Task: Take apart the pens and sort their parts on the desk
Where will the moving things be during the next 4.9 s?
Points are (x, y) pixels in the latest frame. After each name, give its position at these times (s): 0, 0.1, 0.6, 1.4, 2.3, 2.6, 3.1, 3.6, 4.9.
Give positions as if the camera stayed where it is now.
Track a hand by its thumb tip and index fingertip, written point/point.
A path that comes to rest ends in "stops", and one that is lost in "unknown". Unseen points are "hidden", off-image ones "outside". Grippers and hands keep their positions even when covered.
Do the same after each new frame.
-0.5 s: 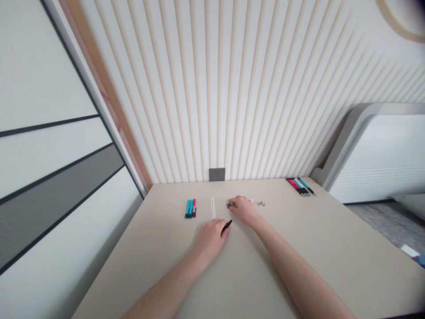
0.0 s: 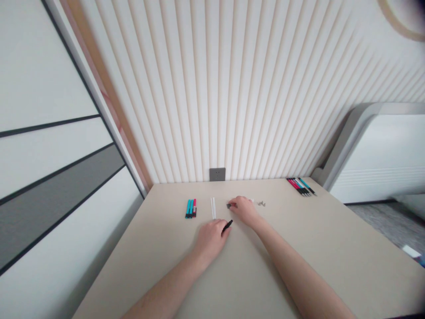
black pen grip section: (228, 226) (228, 226) (228, 226) (228, 226) (228, 226) (228, 226) (227, 226) (221, 219) (225, 214)
left hand: (228, 228)/(228, 231) (228, 229)/(228, 231) (229, 229)/(227, 232) (228, 229)/(227, 231) (228, 229)/(227, 232) (229, 229)/(228, 232) (228, 228)/(227, 231) (223, 220)/(223, 220) (225, 223)/(224, 225)
right hand: (234, 207)/(229, 206) (234, 208)/(229, 207) (229, 209)/(226, 203) (232, 207)/(231, 204) (229, 208)/(227, 202) (228, 208)/(226, 205) (230, 205)/(227, 201) (228, 219)/(225, 221) (227, 215)/(223, 207)

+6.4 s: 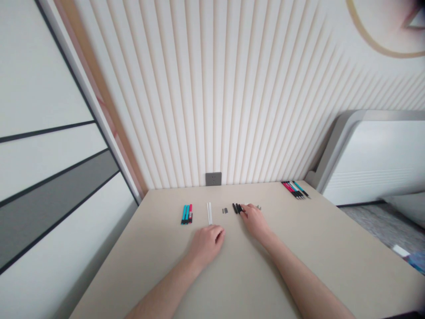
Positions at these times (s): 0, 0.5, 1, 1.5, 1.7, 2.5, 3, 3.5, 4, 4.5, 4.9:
pink pen barrel: (287, 186) (287, 186) (287, 186) (287, 186) (287, 186) (287, 186) (287, 186) (282, 188) (213, 218) (210, 228) (212, 228)
black pen grip section: hidden hidden hidden hidden hidden hidden hidden (291, 194) (225, 215) (225, 229) (226, 226)
left hand: (222, 232)/(223, 239) (223, 232)/(223, 239) (223, 232)/(223, 239) (223, 233)/(224, 239) (223, 232)/(224, 238) (222, 232)/(223, 239) (222, 232)/(223, 239) (221, 236)/(221, 240) (213, 223)/(218, 215) (213, 230)/(213, 229) (214, 230)/(216, 228)
right hand: (243, 212)/(239, 210) (243, 214)/(239, 208) (243, 213)/(238, 207) (242, 214)/(236, 207) (242, 215)/(234, 206) (272, 194)/(266, 188) (295, 199)/(294, 198) (297, 196)/(296, 196) (232, 213)/(228, 215) (232, 223)/(235, 238) (232, 222)/(235, 235)

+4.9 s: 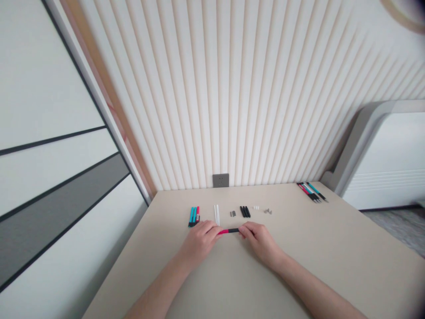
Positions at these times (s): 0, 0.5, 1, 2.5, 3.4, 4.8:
pink pen barrel: (219, 232) (222, 234) (221, 235) (221, 237) (223, 239) (204, 224)
black pen grip section: (234, 230) (237, 234) (240, 235) (242, 239) (245, 241) (243, 242)
left hand: (222, 234)/(223, 232) (226, 238)/(225, 237) (225, 238)/(225, 237) (225, 239)/(226, 238) (226, 241)/(228, 240) (202, 213)/(202, 208)
right hand: (240, 227)/(243, 240) (238, 231)/(237, 241) (237, 236)/(237, 236) (237, 239)/(235, 242) (234, 242)/(231, 237) (235, 245)/(233, 247)

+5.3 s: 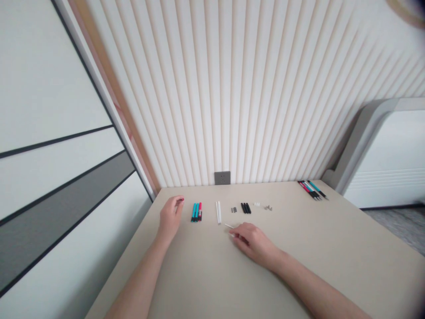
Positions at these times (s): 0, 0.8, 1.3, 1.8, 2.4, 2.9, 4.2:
pink pen barrel: (179, 202) (183, 205) (186, 214) (188, 211) (191, 210) (191, 205) (189, 212)
left hand: (183, 202)/(184, 200) (181, 218)/(189, 210) (185, 221)/(187, 206) (188, 217)/(188, 217) (189, 217)/(190, 214) (197, 214)/(200, 212) (216, 230)/(226, 223)
right hand: (236, 238)/(229, 236) (240, 232)/(233, 232) (240, 232)/(234, 232) (241, 229)/(235, 229) (271, 200)/(270, 201) (263, 203)/(259, 198) (241, 231)/(241, 232)

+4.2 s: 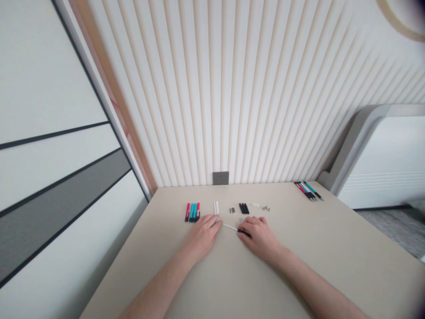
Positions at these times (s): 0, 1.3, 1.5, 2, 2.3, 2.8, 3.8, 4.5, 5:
black pen grip section: (244, 232) (229, 232) (228, 233) (223, 226) (230, 236) (231, 238) (221, 226) (222, 219) (225, 222)
white ink refill: (230, 227) (233, 222) (236, 224) (240, 221) (227, 213) (218, 211) stops
left hand: (215, 231)/(225, 224) (230, 238)/(225, 239) (228, 237)/(226, 237) (223, 230)/(222, 231) (229, 240)/(224, 242) (229, 242)/(226, 243) (222, 231)/(225, 227) (216, 221)/(218, 220) (220, 225)/(220, 227)
right hand: (240, 232)/(239, 233) (233, 230)/(231, 231) (234, 228)/(232, 231) (240, 219)/(238, 212) (228, 220)/(224, 215) (228, 230)/(219, 217) (226, 233)/(219, 227) (230, 223)/(228, 224) (232, 222)/(229, 219)

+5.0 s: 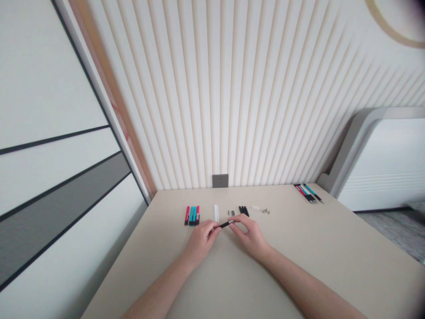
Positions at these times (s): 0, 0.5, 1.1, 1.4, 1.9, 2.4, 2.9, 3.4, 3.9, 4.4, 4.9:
black pen grip section: (224, 225) (231, 221) (231, 232) (232, 232) hidden hidden hidden hidden (224, 230) stops
left hand: (219, 228)/(220, 231) (220, 230)/(222, 231) (219, 231)/(226, 230) (220, 232)/(226, 231) (217, 229)/(223, 219) (218, 231)/(223, 231) (218, 232)/(223, 232) (219, 233)/(224, 232) (225, 236)/(223, 232) (222, 234)/(223, 232) (222, 232)/(224, 231)
right hand: (232, 225)/(229, 222) (236, 222)/(232, 219) (228, 234)/(223, 233) (227, 233)/(224, 234) (238, 217)/(237, 221) (238, 213)/(239, 217) (236, 214)/(238, 219) (234, 216)/(231, 211) (228, 225)/(230, 229) (230, 224)/(233, 238) (230, 226)/(228, 228)

